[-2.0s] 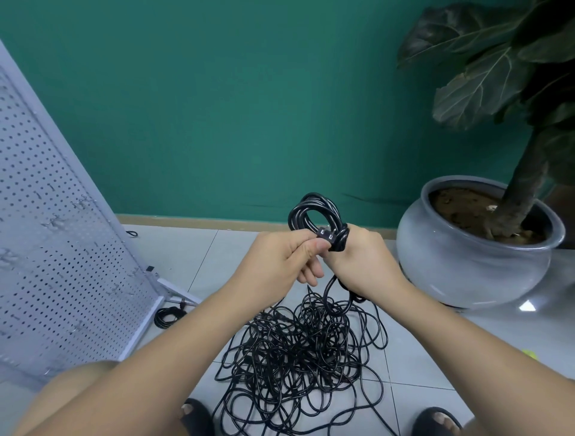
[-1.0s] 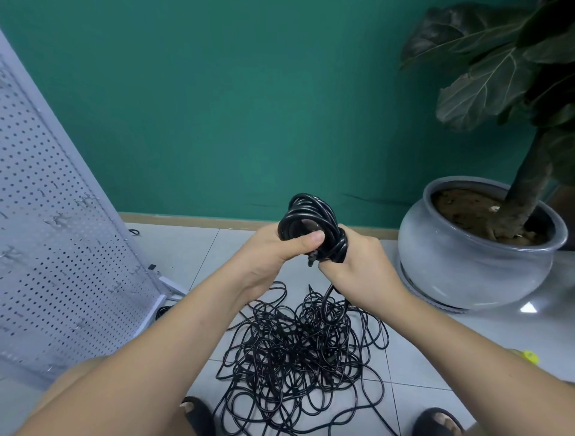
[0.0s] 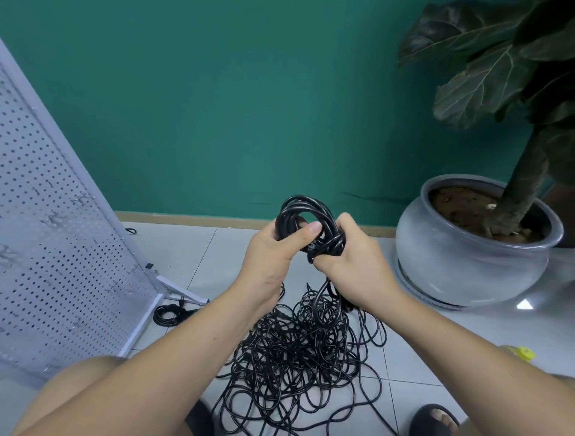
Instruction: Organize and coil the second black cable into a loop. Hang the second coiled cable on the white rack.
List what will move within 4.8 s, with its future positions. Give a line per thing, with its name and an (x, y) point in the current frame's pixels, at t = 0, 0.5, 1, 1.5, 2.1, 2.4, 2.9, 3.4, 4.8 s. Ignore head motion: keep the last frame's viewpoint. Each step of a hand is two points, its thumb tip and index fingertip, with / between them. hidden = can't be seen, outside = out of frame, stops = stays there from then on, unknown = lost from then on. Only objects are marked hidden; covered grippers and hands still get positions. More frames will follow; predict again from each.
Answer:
black power cable: (325, 241) (331, 238) (321, 249) (318, 251) (306, 267) (306, 268) (294, 247) (166, 266) (160, 314)
left hand: (319, 229)/(313, 226) (319, 235)/(311, 219) (314, 243)/(308, 227) (311, 226)/(303, 222) (306, 254)/(315, 240) (334, 255)/(310, 238) (302, 216)/(283, 221) (169, 239)/(164, 245) (180, 336)/(159, 324)
right hand: (316, 255)/(335, 244) (318, 249)/(337, 241) (311, 266)/(329, 248) (322, 222)/(305, 229) (305, 258)/(296, 255) (320, 256)/(308, 254) (309, 223)/(307, 235) (169, 258)/(183, 242) (166, 323)/(168, 315)

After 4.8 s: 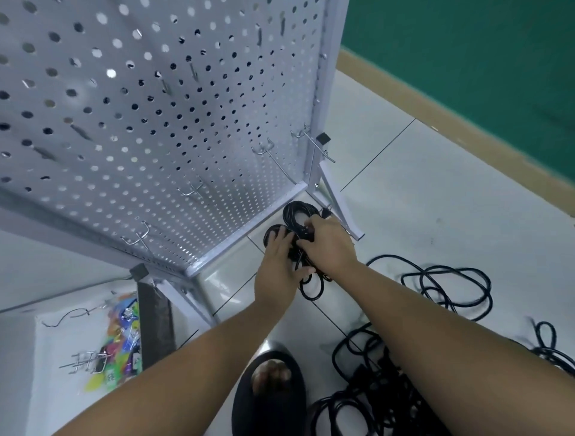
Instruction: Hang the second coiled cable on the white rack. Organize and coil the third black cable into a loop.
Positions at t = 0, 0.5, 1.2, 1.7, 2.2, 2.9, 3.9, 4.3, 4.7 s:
black power cable: (304, 228) (332, 236) (360, 278) stops
black power cable: hidden hidden (416, 354) (476, 343) hidden hidden hidden hidden hidden
left hand: (310, 267)/(290, 231) (320, 272)/(325, 239) (394, 349)/(394, 333) (472, 344)/(471, 334) unknown
right hand: (301, 239)/(307, 227) (392, 248)/(386, 242) (491, 382)/(477, 367) (482, 363)/(485, 325) unknown

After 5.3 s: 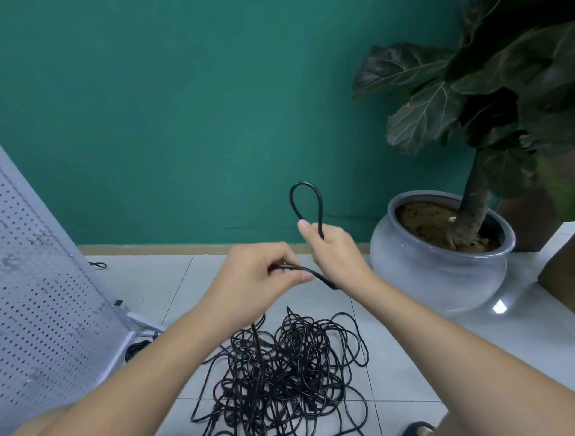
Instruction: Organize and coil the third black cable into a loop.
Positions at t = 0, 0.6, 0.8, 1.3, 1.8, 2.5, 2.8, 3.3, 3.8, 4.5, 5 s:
black power cable: (318, 247) (291, 267) (293, 266) (324, 254) (315, 259) (283, 276) (275, 280) (274, 283) (269, 285) (338, 221) (348, 217)
left hand: (311, 275)/(297, 277) (281, 242)/(274, 240) (282, 240)/(275, 235) (272, 235)/(278, 250) (287, 230)/(294, 242) (280, 213)/(266, 241) (277, 213)/(257, 231) (280, 218)/(281, 206) (281, 217)/(274, 210) (308, 279)/(330, 302) (338, 313)/(315, 330)
right hand: (301, 221)/(319, 249) (271, 282)/(285, 305) (274, 272)/(278, 296) (295, 264)/(310, 270) (285, 247)/(292, 262) (257, 295)/(262, 295) (249, 292)/(258, 317) (251, 288)/(265, 311) (248, 300)/(242, 315) (312, 216)/(331, 246) (331, 209)/(345, 239)

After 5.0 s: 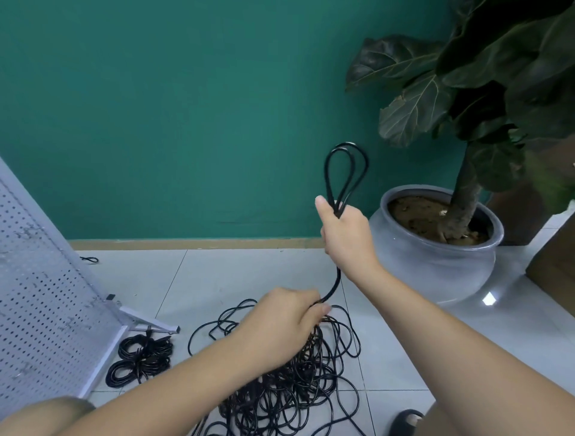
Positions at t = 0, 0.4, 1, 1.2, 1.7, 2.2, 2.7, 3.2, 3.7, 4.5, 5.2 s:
black power cable: (339, 209) (294, 247) (276, 262) (277, 265) (277, 272) (263, 277) (261, 276) (259, 281) (259, 283) (330, 215) (331, 212)
left hand: (328, 302)/(305, 320) (301, 269)/(285, 268) (260, 233)/(266, 203) (255, 226)/(252, 213) (255, 216)/(267, 212) (266, 220)/(261, 220) (273, 238)/(275, 216) (245, 243)/(265, 243) (248, 245)/(260, 223) (305, 279)/(318, 294) (304, 286)/(305, 290)
right hand: (322, 200)/(335, 231) (285, 227)/(288, 274) (266, 276)/(287, 284) (267, 271)/(290, 287) (265, 284)/(264, 290) (242, 285)/(262, 300) (238, 282)/(252, 309) (239, 294)/(255, 318) (235, 290)/(250, 318) (308, 208)/(316, 235) (311, 203)/(333, 225)

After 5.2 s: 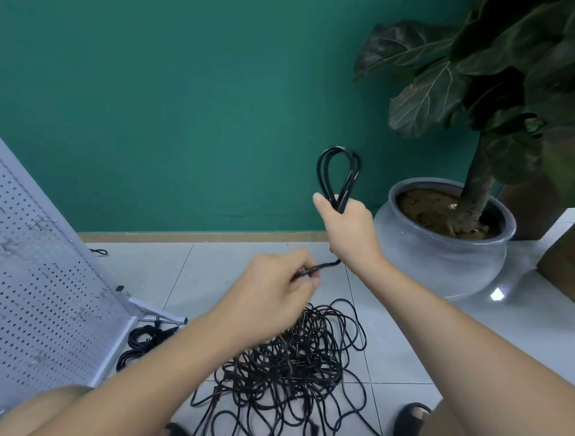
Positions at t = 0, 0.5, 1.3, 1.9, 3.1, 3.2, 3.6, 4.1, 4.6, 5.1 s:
black power cable: (340, 205) (303, 234) (269, 262) (277, 256) (312, 234) (303, 241) (275, 263) (274, 269) (279, 268) (276, 280)
left hand: (311, 280)/(313, 283) (254, 220)/(238, 233) (258, 193)/(243, 204) (267, 178)/(274, 192) (286, 292)/(288, 304) (280, 274)/(282, 287) (268, 227)/(247, 227) (269, 219)/(263, 225) (267, 221)/(282, 197) (251, 245)/(269, 250)
right hand: (319, 196)/(341, 218) (295, 216)/(314, 256) (240, 271)/(249, 261) (247, 271)/(263, 287) (293, 222)/(313, 247) (284, 229)/(309, 254) (277, 231)/(270, 282) (257, 288)/(244, 275) (267, 286)/(264, 293) (268, 297)/(258, 296)

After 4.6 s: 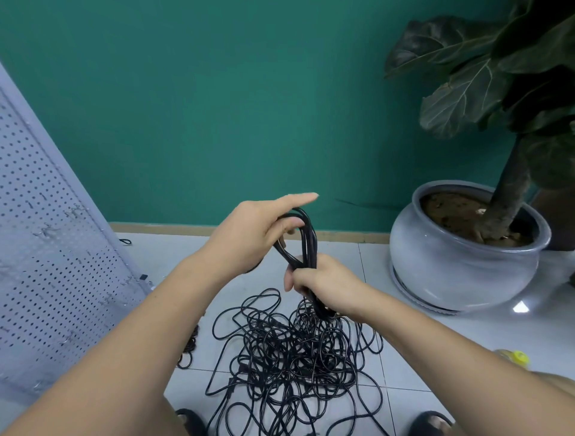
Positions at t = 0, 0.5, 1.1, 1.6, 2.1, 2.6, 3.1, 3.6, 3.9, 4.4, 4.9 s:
black power cable: (306, 264) (302, 277) (315, 258) (296, 289) (286, 298) (311, 270) (310, 268) (336, 251) (342, 248) (302, 296) (301, 266)
left hand: (297, 218)/(313, 194) (278, 240)/(296, 246) (289, 259)/(275, 263) (281, 205)/(272, 219) (296, 226)/(296, 232) (305, 263)/(319, 218) (320, 249)/(326, 256) (325, 269)/(316, 274) (332, 278)/(313, 281) (307, 255)/(302, 259) (305, 255)/(300, 263)
right hand: (294, 282)/(290, 289) (293, 292)/(284, 291) (300, 269)/(309, 281) (295, 310)/(299, 308) (281, 320)/(302, 325) (305, 293)/(320, 297) (303, 293)/(321, 295) (331, 262)/(340, 273) (344, 251)/(349, 246) (308, 301)/(306, 298) (304, 277)/(316, 284)

